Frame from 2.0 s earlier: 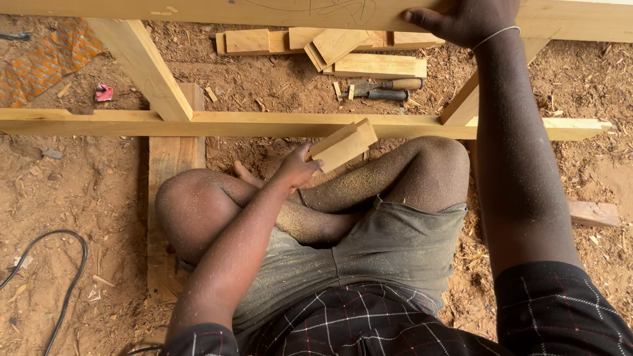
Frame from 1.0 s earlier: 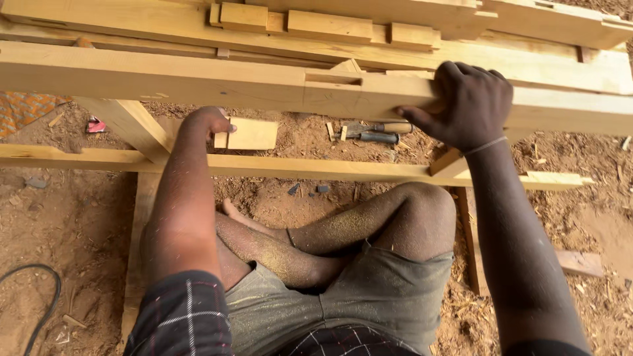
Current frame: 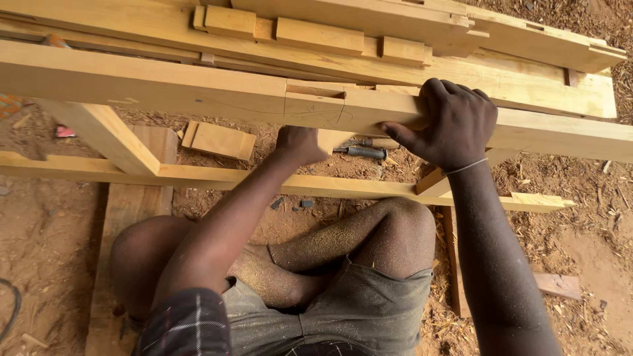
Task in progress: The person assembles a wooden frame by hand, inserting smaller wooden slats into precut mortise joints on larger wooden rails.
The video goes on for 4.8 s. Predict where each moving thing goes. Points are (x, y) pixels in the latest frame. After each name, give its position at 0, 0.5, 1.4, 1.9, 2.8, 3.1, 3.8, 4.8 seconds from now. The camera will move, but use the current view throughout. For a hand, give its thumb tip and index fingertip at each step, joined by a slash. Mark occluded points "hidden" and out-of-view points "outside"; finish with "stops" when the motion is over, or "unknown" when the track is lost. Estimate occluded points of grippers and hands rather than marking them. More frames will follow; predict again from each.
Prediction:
wooden frame of two rails with crosspieces: (316, 107) (323, 101) (330, 126) (331, 129) (328, 153) (335, 162) (333, 174) (335, 172)
wide tenoned wooden slat with pencil marks: (334, 139) (336, 148) (348, 60) (370, 81) (360, 105) (359, 117) (359, 134) (350, 128)
left hand: (320, 156)/(311, 131) (307, 178)/(307, 102) (338, 84)/(325, 34) (346, 102)/(332, 56) (318, 153)/(319, 119) (317, 159)/(314, 126) (316, 166)/(313, 133) (314, 163)/(310, 139)
right hand: (384, 124)/(426, 108) (399, 130)/(439, 111) (398, 151)/(440, 126) (397, 150)/(441, 126) (399, 169)/(446, 131) (394, 178)/(431, 140) (354, 175)/(366, 135) unknown

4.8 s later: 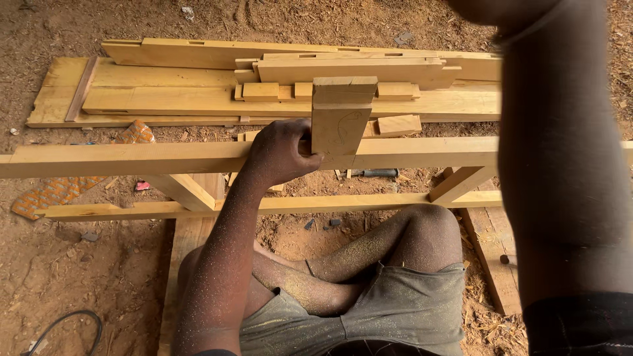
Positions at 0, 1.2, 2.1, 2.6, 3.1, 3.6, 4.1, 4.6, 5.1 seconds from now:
wide tenoned wooden slat with pencil marks: (341, 117) (340, 133) (342, 142) (337, 136) (339, 130) (338, 131) (336, 120) (341, 125) (301, 93)
left hand: (321, 156)/(315, 139) (320, 164)/(311, 149) (323, 170)/(318, 142) (321, 166)/(315, 139) (325, 163)/(314, 132) (327, 163)/(315, 132) (329, 156)/(316, 131) (328, 159)/(314, 135) (297, 128)/(292, 121)

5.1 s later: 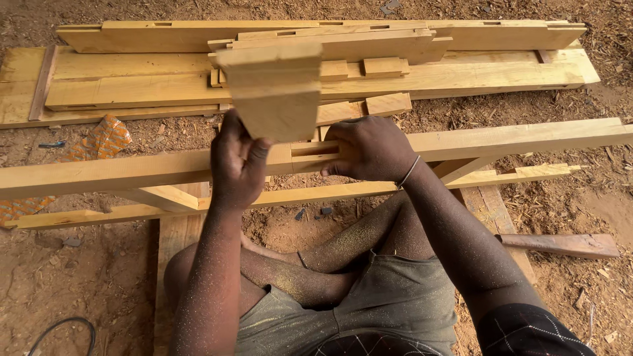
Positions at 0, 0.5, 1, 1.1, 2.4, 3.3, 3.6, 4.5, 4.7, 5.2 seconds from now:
wooden frame of two rails with crosspieces: (312, 161) (299, 159) (286, 170) (282, 172) (307, 188) (327, 218) (329, 221) (326, 223) (328, 216) (310, 216)
wide tenoned wooden slat with pencil marks: (274, 92) (45, 250) outside (87, 352) stops
long wooden rail with mortises: (331, 88) (331, 88) (331, 88) (331, 88) (331, 88) (331, 88) (331, 88) (308, 97) stops
short notched wooden slat: (328, 70) (328, 70) (328, 70) (328, 70) (328, 70) (295, 71) (290, 65) (307, 69) stops
left hand: (270, 134)/(265, 125) (86, 278)/(75, 274) outside (94, 344)/outside (290, 201)/(282, 201) (278, 210)/(272, 193) (280, 213)/(273, 196) (279, 213)/(271, 195) (280, 207)/(269, 195) (288, 210)/(279, 205)
right hand: (324, 174)/(332, 143) (321, 173)/(330, 146) (319, 185)/(329, 157) (317, 181)/(326, 152) (326, 171)/(317, 154) (310, 80)/(317, 83) (311, 71)/(312, 75) (323, 110)/(325, 83) (325, 115)/(326, 86) (323, 116)/(332, 85)

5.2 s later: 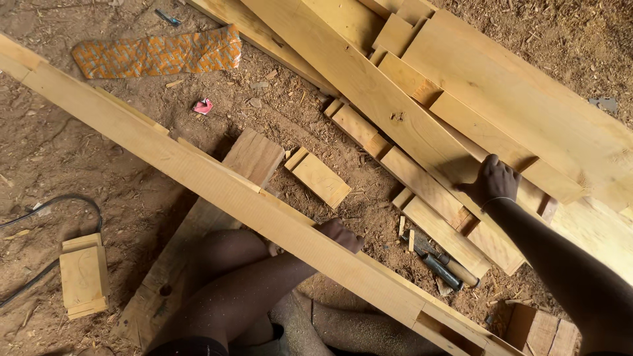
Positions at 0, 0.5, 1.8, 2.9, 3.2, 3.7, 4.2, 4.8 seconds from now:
wooden frame of two rails with crosspieces: (366, 282) (377, 288) (402, 276) (454, 276) (451, 279) (483, 266) (495, 238) (429, 221)
long wooden rail with mortises: (450, 163) (426, 166) (407, 239) (404, 222) stops
left hand: (350, 256)/(345, 242) (354, 264)/(348, 246) (368, 254)/(377, 234) (365, 257)/(362, 233) (366, 259)/(365, 236) (358, 240)/(384, 236) (368, 253)/(401, 253) (378, 286)/(395, 256)
right hand: (451, 188)/(488, 168) (446, 199)/(457, 196) (445, 276)/(440, 252) (481, 317)/(529, 310) (476, 318)/(528, 311) (500, 296)/(573, 273) (543, 258)/(564, 233) (491, 204)/(499, 176)

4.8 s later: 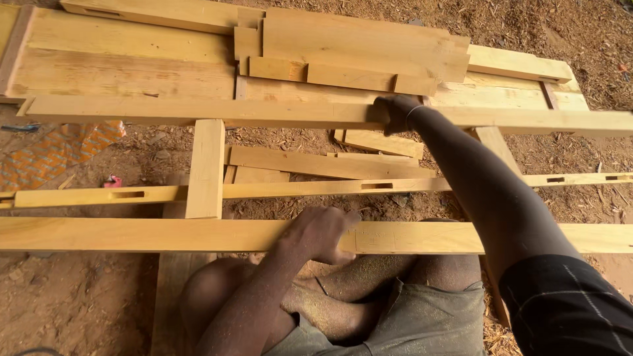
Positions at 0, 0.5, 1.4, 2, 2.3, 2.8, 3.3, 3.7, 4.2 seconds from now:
wooden frame of two rails with crosspieces: (346, 178) (367, 202) (382, 92) (368, 88) (354, 72) (327, 36) (338, 105) stops
long wooden rail with mortises: (341, 187) (341, 187) (335, 209) (332, 213) (331, 213) (331, 221) (335, 220) (333, 201) (334, 198)
left hand: (346, 257)/(344, 224) (360, 224)/(357, 190) (329, 236)/(324, 188) (316, 245)/(323, 188) (314, 246)/(320, 187) (325, 245)/(317, 186) (330, 242)/(321, 184) (317, 227)/(317, 183) (316, 227)/(315, 203)
right hand: (388, 135)/(379, 111) (360, 172)/(351, 150) (376, 107)/(398, 81) (382, 100)/(401, 83) (385, 66)/(405, 63) (339, 46)/(360, 32) (328, 116)/(340, 81) (361, 227)/(372, 176) (373, 217)/(371, 206)

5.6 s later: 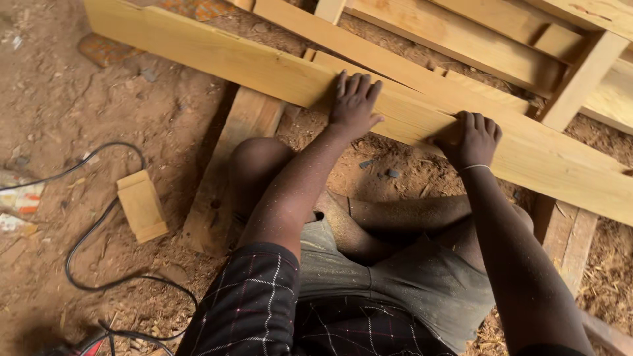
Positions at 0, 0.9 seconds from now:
left hand: (382, 119)/(377, 79) (359, 120)/(382, 82)

